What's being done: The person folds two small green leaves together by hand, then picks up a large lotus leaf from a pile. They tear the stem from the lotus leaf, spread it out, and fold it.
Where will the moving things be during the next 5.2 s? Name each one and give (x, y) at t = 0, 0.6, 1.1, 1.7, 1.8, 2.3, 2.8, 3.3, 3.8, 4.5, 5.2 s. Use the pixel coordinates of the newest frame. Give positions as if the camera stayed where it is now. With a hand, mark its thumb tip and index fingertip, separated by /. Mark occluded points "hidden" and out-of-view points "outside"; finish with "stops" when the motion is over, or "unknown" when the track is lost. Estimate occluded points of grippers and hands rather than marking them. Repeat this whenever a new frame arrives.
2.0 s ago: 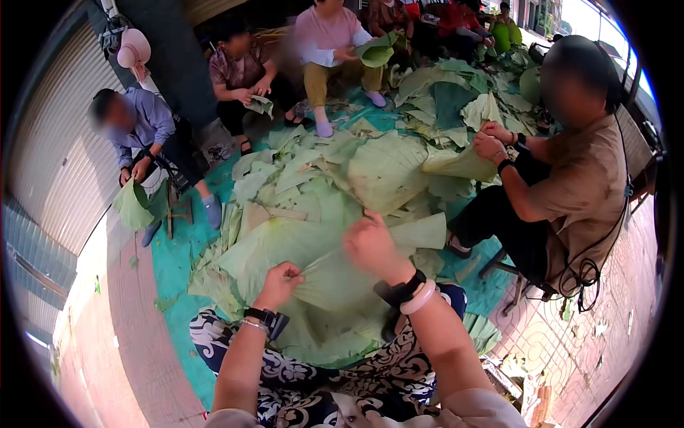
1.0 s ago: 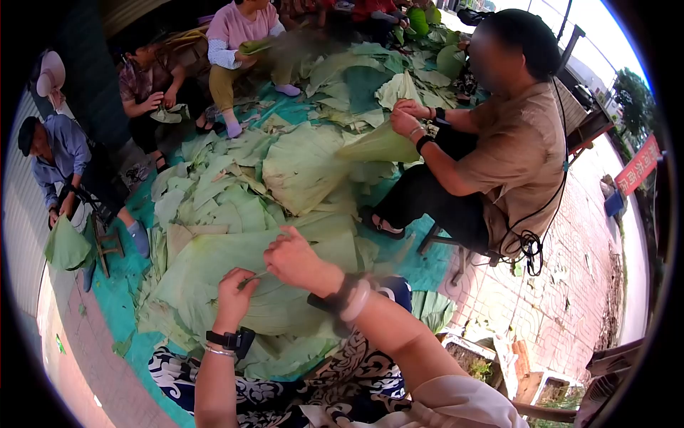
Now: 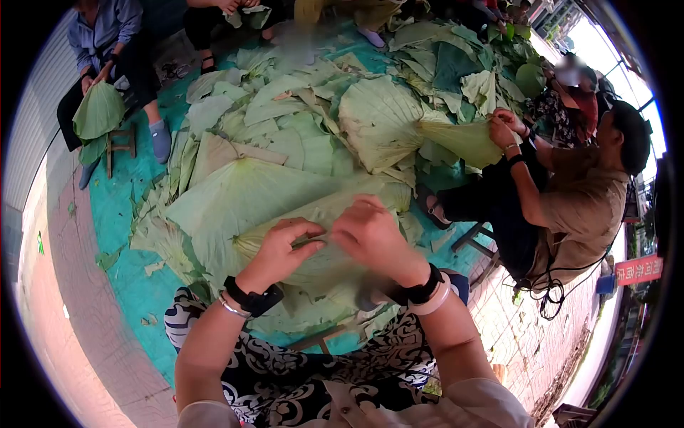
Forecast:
large folded lotus leaf: (321, 255) (337, 243) (357, 253) (357, 251) (360, 253) (403, 285) (429, 296) (425, 303) (411, 300) (415, 292) (410, 286)
left hand: (320, 244)/(319, 234) (319, 232)/(316, 228) (322, 234)/(316, 231) (318, 237)/(314, 234) (321, 239)/(317, 236) (379, 249)/(370, 248) (394, 268)/(389, 268) (379, 281)/(372, 277) (356, 282)/(350, 278) (343, 276)/(342, 268) (343, 268)/(336, 267)
right hand: (337, 237)/(343, 235) (384, 220)/(386, 213) (401, 211)/(402, 207) (380, 209)/(399, 216) (380, 213)/(393, 217) (409, 240)/(404, 233) (440, 258)/(435, 246) (456, 260)/(451, 251) (455, 258)/(449, 246) (474, 245)/(468, 244) (479, 232)/(472, 229)

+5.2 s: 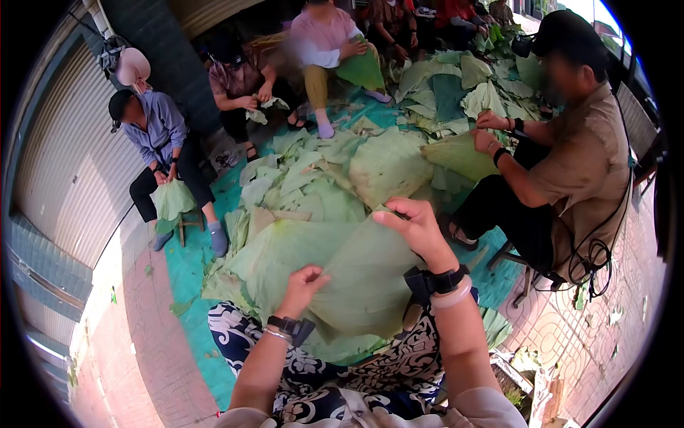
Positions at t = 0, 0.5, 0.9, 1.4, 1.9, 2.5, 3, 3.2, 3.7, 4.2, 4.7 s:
large folded lotus leaf: (366, 280) (369, 279) (371, 275) (370, 275) (365, 271) (367, 266) (364, 265) (362, 261) (359, 266) (348, 265) (337, 276)
left hand: (328, 278)/(324, 277) (330, 284)/(324, 284) (330, 288)/(324, 285) (323, 282)/(318, 280) (317, 281)/(315, 277) (316, 280)/(312, 278) (305, 267)/(300, 269) (304, 266)/(299, 268) (295, 263)/(291, 270) (281, 255)/(282, 264) (258, 251)/(257, 262)
right hand: (377, 217)/(381, 218) (376, 217)/(384, 219) (376, 216)/(387, 221) (383, 208)/(389, 213) (384, 203)/(390, 209) (385, 199)/(389, 210) (392, 192)/(395, 202) (391, 191)/(394, 200) (392, 190)/(400, 205) (388, 184)/(391, 195) (395, 179)/(394, 187)

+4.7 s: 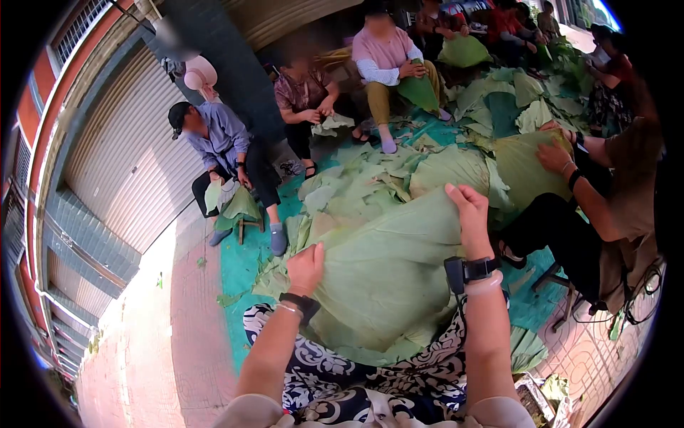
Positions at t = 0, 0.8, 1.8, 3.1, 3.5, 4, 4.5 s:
large folded lotus leaf: (390, 273) (372, 275) (374, 256) (375, 246) (369, 246) stops
left hand: (320, 244)/(317, 256) (305, 240)/(302, 251) (299, 228)/(301, 232) (310, 226)/(311, 230) (306, 227)/(307, 232) (303, 228)/(304, 232) (304, 229)/(302, 236)
right hand: (449, 187)/(448, 194) (439, 191)/(439, 199) (411, 187)/(409, 193) (419, 184)/(418, 190) (416, 185)/(415, 191) stops

